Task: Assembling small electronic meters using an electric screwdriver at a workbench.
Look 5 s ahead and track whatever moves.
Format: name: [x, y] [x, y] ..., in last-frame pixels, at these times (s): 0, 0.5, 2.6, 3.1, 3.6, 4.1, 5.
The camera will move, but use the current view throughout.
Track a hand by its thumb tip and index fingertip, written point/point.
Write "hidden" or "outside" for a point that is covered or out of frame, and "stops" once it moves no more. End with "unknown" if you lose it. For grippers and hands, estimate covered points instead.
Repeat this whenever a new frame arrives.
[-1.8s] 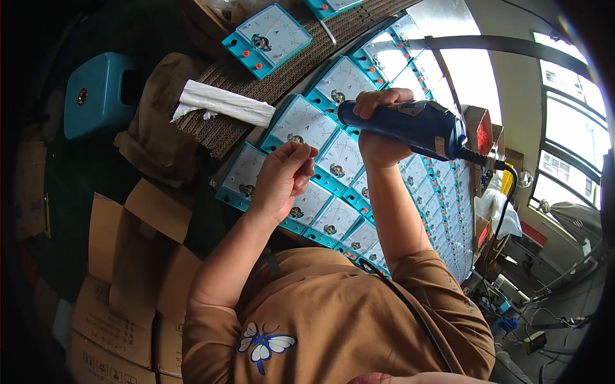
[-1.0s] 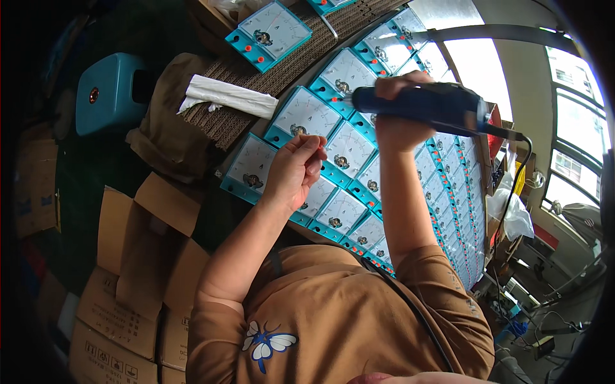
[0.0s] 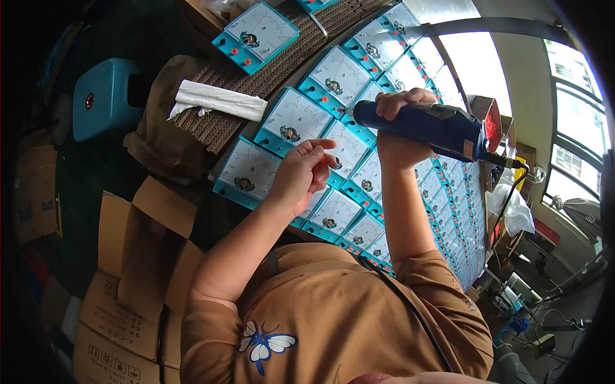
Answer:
blue electric screwdriver: [423, 125] [414, 125] [451, 181] [430, 169] [459, 186] [457, 199] [447, 191]
handful of red terminal caps: [316, 167] [318, 166] [344, 169] [335, 177] [347, 173] [341, 151] hidden
left hand: [321, 146]/[333, 145] [324, 144]/[331, 150] [352, 143]/[359, 147] [347, 155]/[357, 157] [359, 156]/[366, 158] [352, 136]/[359, 139] [354, 119]/[354, 118]
right hand: [454, 126]/[414, 99] [435, 122]/[397, 100] [472, 181]/[456, 162] [448, 166]/[420, 150] [481, 183]/[472, 170] [475, 196]/[468, 184] [462, 194]/[444, 173]

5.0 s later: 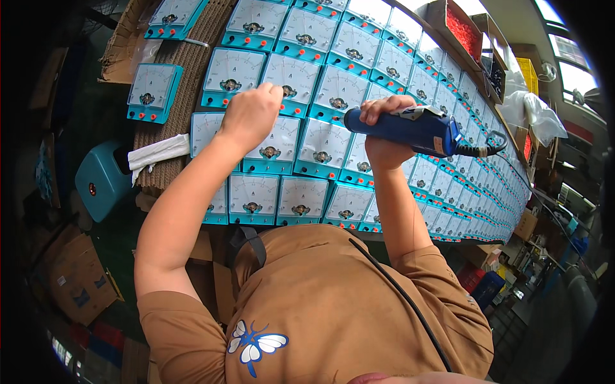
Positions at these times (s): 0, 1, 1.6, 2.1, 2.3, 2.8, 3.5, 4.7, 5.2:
blue electric screwdriver: [404, 128] [429, 137] [430, 133] [455, 164] [446, 156] [437, 152] [453, 162] [437, 159] [460, 152]
handful of red terminal caps: hidden [312, 157] [317, 158] [333, 161] [327, 169] [337, 170] [336, 168] [339, 181] [346, 181]
left hand: [273, 100]/[271, 100] [320, 134]/[327, 138] [326, 138]/[324, 148] [340, 140]/[347, 142] [334, 148]/[343, 150] [346, 152]/[349, 159] [340, 144]/[351, 148] [348, 163]/[352, 170] [350, 162]/[353, 171]
right hand: [427, 124]/[390, 107] [457, 138]/[424, 115] [451, 130]/[426, 114] [473, 159]/[458, 144] [468, 159]/[442, 135] [454, 158]/[432, 135] [473, 165]/[455, 143] [450, 156]/[428, 139] [477, 147]/[462, 134]

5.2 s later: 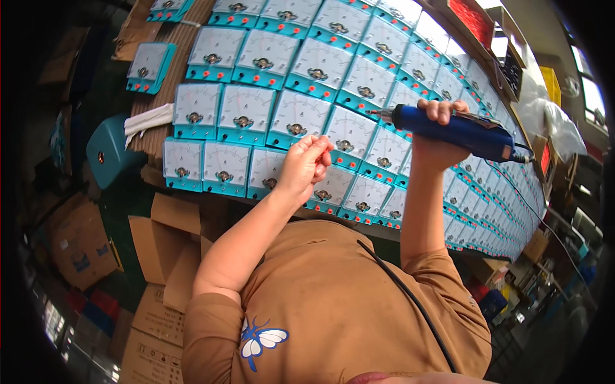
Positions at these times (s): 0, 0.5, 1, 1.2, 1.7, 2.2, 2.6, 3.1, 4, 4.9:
blue electric screwdriver: [452, 131] [345, 154] [190, 139] [185, 134] [166, 149] [196, 147] [201, 136] [187, 155] [284, 156] [258, 142]
handful of red terminal caps: [320, 157] [264, 183] [194, 191] [185, 188] [165, 180] [188, 167] [195, 176] [195, 181] [228, 179] [224, 180]
left hand: [325, 137]/[328, 148] [263, 163]/[267, 175] [187, 177]/[196, 175] [163, 169]/[172, 163] [159, 168]/[167, 165] [182, 161]/[188, 165] [188, 158]/[198, 154] [189, 167]/[199, 167] [224, 160]/[233, 169] [220, 169]/[229, 174]
right hand: [474, 127]/[454, 109] [367, 127]/[334, 124] [196, 123]/[173, 116] [190, 117]/[170, 114] [159, 138]/[160, 134] [200, 112]/[174, 119] [208, 121]/[186, 114] [182, 144]/[180, 134] [314, 129]/[273, 128] [278, 136]/[249, 122]

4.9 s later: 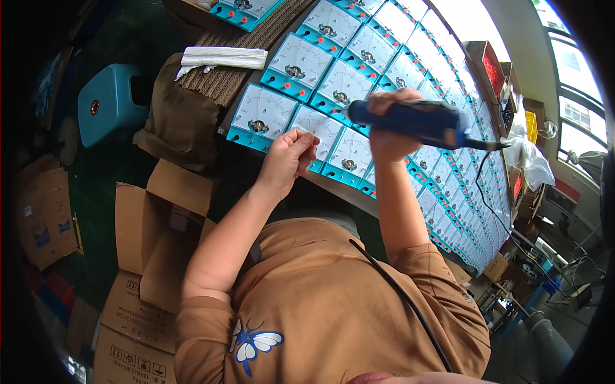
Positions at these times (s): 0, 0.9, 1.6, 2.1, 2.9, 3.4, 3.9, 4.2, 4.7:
blue electric screwdriver: [409, 119] [408, 134] [444, 171] [439, 154] [411, 173] [321, 140] [281, 142] [271, 153] [332, 160]
handful of red terminal caps: [310, 147] [322, 161] [353, 162] [342, 164] [311, 166] [252, 190] [257, 185] [261, 183] [267, 178]
left hand: [312, 134]/[317, 142] [323, 148]/[331, 156] [358, 145]/[359, 157] [351, 146]/[354, 153] [310, 151]/[314, 157] [246, 174]/[254, 172] [243, 180]/[253, 180] [246, 178]/[255, 181] [258, 166]/[269, 172]
right hand: [435, 121]/[402, 101] [430, 131]/[392, 116] [465, 162]/[450, 154] [461, 157]/[432, 137] [445, 160]/[416, 150] [354, 120]/[293, 115] [297, 117]/[252, 127] [275, 137]/[243, 136] [359, 125]/[310, 139]

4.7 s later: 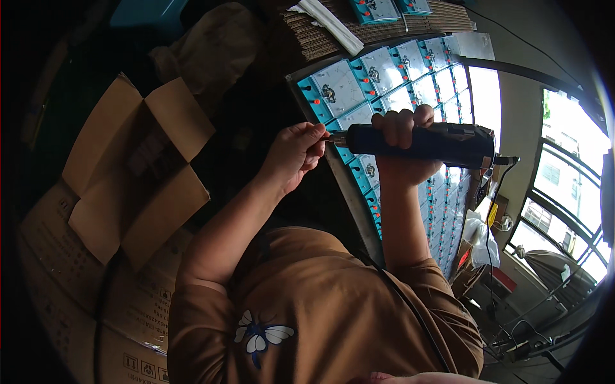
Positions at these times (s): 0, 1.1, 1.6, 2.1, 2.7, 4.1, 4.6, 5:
blue electric screwdriver: [421, 143] [425, 136] [424, 169] [408, 162] [448, 180] [434, 237] stops
handful of red terminal caps: hidden hidden hidden hidden hidden hidden [481, 131] [492, 170]
left hand: [321, 125]/[323, 136] [312, 127]/[313, 138] [338, 132]/[359, 120] [334, 138]/[356, 125] [335, 146]/[358, 129] [486, 144]/[483, 140] [484, 136]/[479, 131] [497, 164]/[495, 172]
right hand: [450, 129]/[421, 119] [452, 130]/[425, 111] [453, 166]/[423, 145] [425, 154]/[394, 143] [470, 180]/[453, 157] [437, 234]/[436, 232] stops

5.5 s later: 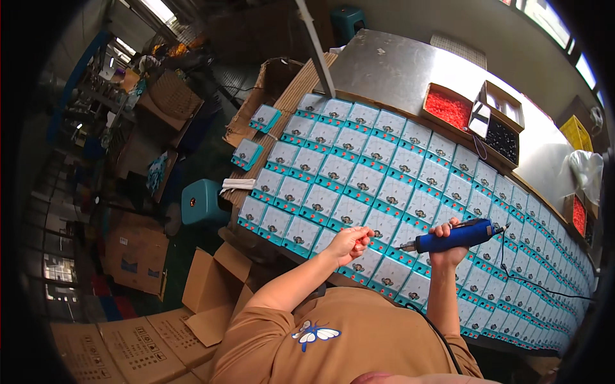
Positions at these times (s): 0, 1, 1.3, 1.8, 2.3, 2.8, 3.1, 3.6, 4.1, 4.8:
blue electric screwdriver: [454, 237] [278, 233] [271, 233] [273, 233] [299, 251] [288, 257] [304, 249] [310, 259] [293, 268] [416, 292]
handful of red terminal caps: [362, 241] [259, 268] [253, 271] [263, 265] [284, 264] [276, 270] [277, 269] [289, 269] [281, 275] [297, 276]
left hand: [366, 227]/[371, 234] [261, 258]/[267, 256] [254, 260]/[261, 263] [264, 255]/[268, 259] [286, 252]/[292, 254] [279, 260]/[285, 263] [280, 258]/[283, 263] [290, 259]/[296, 258] [283, 266]/[288, 266] [298, 266]/[306, 268]
right hand: [466, 226]/[454, 222] [281, 225]/[271, 222] [272, 227]/[268, 222] [275, 226]/[269, 223] [307, 245]/[296, 238] [286, 245]/[284, 248] [312, 242]/[301, 236] [319, 255]/[308, 244] [286, 254]/[289, 256] [433, 287]/[417, 278]

